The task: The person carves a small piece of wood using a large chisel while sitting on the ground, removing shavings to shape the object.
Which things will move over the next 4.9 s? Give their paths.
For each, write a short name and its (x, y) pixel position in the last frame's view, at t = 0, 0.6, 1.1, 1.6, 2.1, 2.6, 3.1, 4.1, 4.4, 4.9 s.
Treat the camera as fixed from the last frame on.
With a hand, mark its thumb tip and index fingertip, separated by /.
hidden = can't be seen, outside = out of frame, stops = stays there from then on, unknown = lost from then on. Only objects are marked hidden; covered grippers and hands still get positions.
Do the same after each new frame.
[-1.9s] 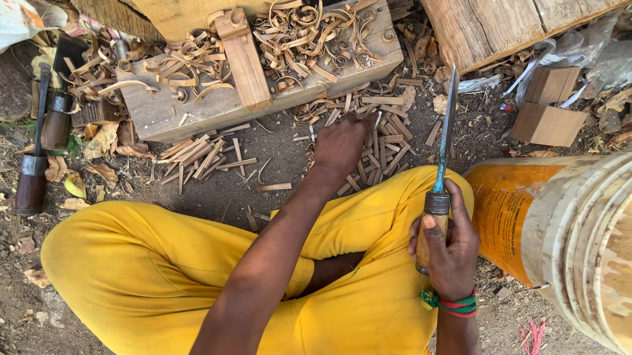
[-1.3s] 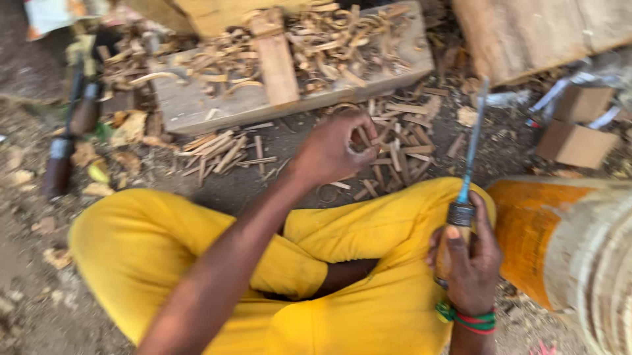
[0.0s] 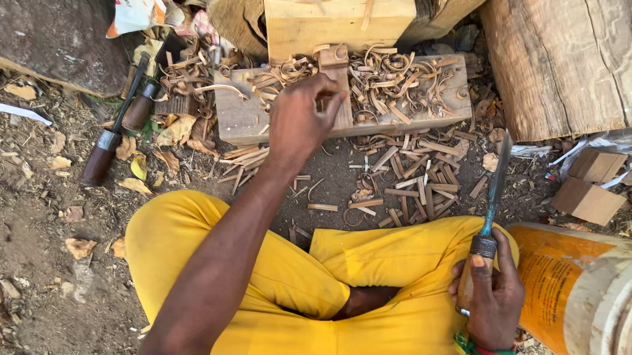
wide chisel with wooden handle: (488, 225) (414, 213) (388, 211) (382, 202) (362, 190) (357, 182) (350, 174) (387, 182) (378, 160) (412, 165)
small thin wooden strip: (327, 101) (329, 92) (335, 76) (335, 75) (340, 81) (341, 78) (335, 78) (333, 79) (336, 78) (343, 74)
left hand: (341, 94)/(336, 88) (345, 112)/(332, 79) (334, 103)/(338, 84) (337, 102)/(337, 89) (345, 125)/(339, 91) (326, 102)/(341, 87) (326, 116)/(341, 96) (329, 103)/(338, 91) (323, 109)/(337, 96) (337, 112)/(348, 90)
right hand: (477, 255)/(490, 230) (402, 248)/(414, 215) (382, 243)/(392, 211) (369, 242)/(389, 210) (352, 227)/(370, 197) (350, 222)/(365, 192) (345, 220)/(354, 180) (374, 220)/(388, 192) (368, 201)/(380, 173) (398, 205)/(414, 177)

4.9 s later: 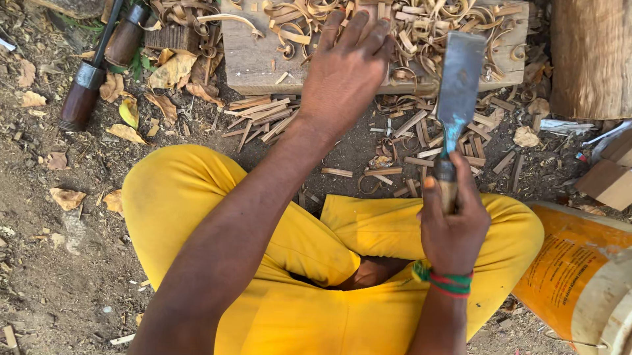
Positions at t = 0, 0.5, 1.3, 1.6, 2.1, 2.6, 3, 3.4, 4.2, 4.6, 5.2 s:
wide chisel with wooden handle: (451, 138) (429, 170) (416, 174) (399, 150) (385, 147) (385, 138) (382, 126) (384, 120) (386, 116) (386, 107) (400, 129)
small thin wooden strip: (381, 16) (381, 28) hidden hidden (374, 35) hidden hidden hidden hidden hidden hidden
left hand: (365, 64)/(383, 37) (373, 70)/(387, 46) (370, 54)/(378, 36) (357, 48)/(374, 32) (359, 49)/(362, 45) (350, 56)/(364, 43) (350, 57)/(352, 52) (346, 53)/(365, 29) (351, 55)/(368, 28) (352, 53)/(361, 39) (349, 60)/(361, 40)
right hand: (428, 182)/(450, 152) (411, 213)/(432, 186) (416, 216)/(421, 178) (402, 199)/(403, 157) (392, 191)/(392, 154) (395, 174)/(393, 142) (391, 160)/(391, 129) (390, 152)/(392, 119) (396, 143)/(398, 112) (397, 143)/(395, 110) (415, 164)/(409, 129)

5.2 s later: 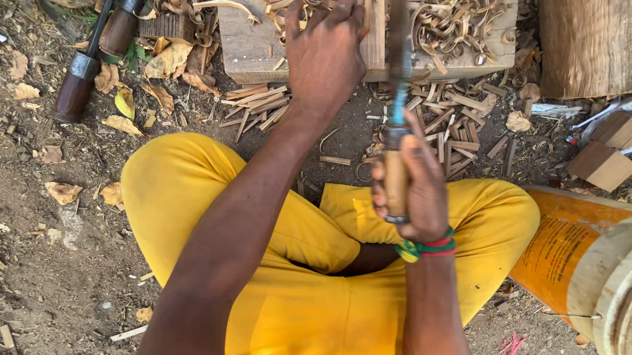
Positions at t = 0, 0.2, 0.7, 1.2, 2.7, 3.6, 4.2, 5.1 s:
wide chisel with wooden handle: (398, 106) (378, 93) (432, 104) (422, 129) (390, 137) (385, 127) stops
left hand: (345, 40)/(357, 20) (352, 35)/(356, 14) (346, 34)/(358, 4) (360, 37)/(371, 14) (331, 42)/(356, 22) (344, 37)/(356, 21) stops
right hand: (413, 140)/(406, 108) (388, 122)/(386, 95) (438, 133)/(437, 101) (432, 160)/(425, 131) (379, 187)/(396, 156) (376, 171)/(390, 144) stops

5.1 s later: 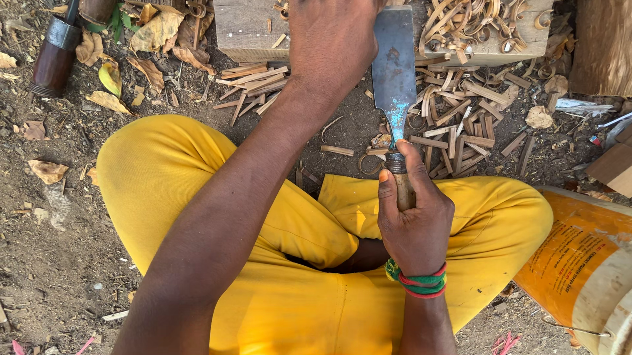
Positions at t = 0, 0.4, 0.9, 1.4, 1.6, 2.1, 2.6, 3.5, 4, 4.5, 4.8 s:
wide chisel with wooden handle: (397, 121) (397, 121) (397, 119) (388, 105) (388, 77) (441, 130) (423, 136) (391, 124) (389, 121) (384, 124) (379, 75)
left hand: (354, 17)/(370, 0) (353, 18)/(372, 1) (352, 13)/outside (386, 77)/(387, 50) (385, 56)/(390, 34) outside (371, 36)/(390, 3) (354, 35)/outside (361, 35)/outside (395, 92)/(400, 55) (383, 41)/(391, 19)
right hand: (384, 170)/(402, 140) (384, 172)/(402, 141) (385, 167)/(403, 136) (382, 161)/(393, 120) (377, 137)/(397, 101) (421, 171)/(435, 145) (407, 179)/(423, 153) (379, 173)/(396, 146) (379, 171)/(391, 139) (369, 175)/(381, 140) (368, 126)/(379, 92)

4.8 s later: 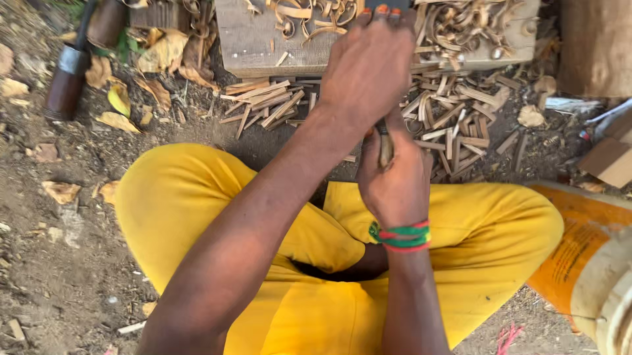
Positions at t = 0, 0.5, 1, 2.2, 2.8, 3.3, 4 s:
wide chisel with wooden handle: (383, 87) (427, 137) (415, 147) (416, 145) (413, 142) (398, 137) (387, 134)
left hand: (386, 53)/(393, 31) (341, 8)/outside outside (371, 39)/(389, 8) (371, 27)/(397, 5) (356, 28)/outside (348, 36)/outside
right hand: (374, 137)/(384, 104) (410, 177)/(427, 142) (402, 186)/(417, 157) (403, 187)/(416, 157) (393, 191)/(415, 157) (384, 185)/(404, 155) (374, 184)/(392, 152)

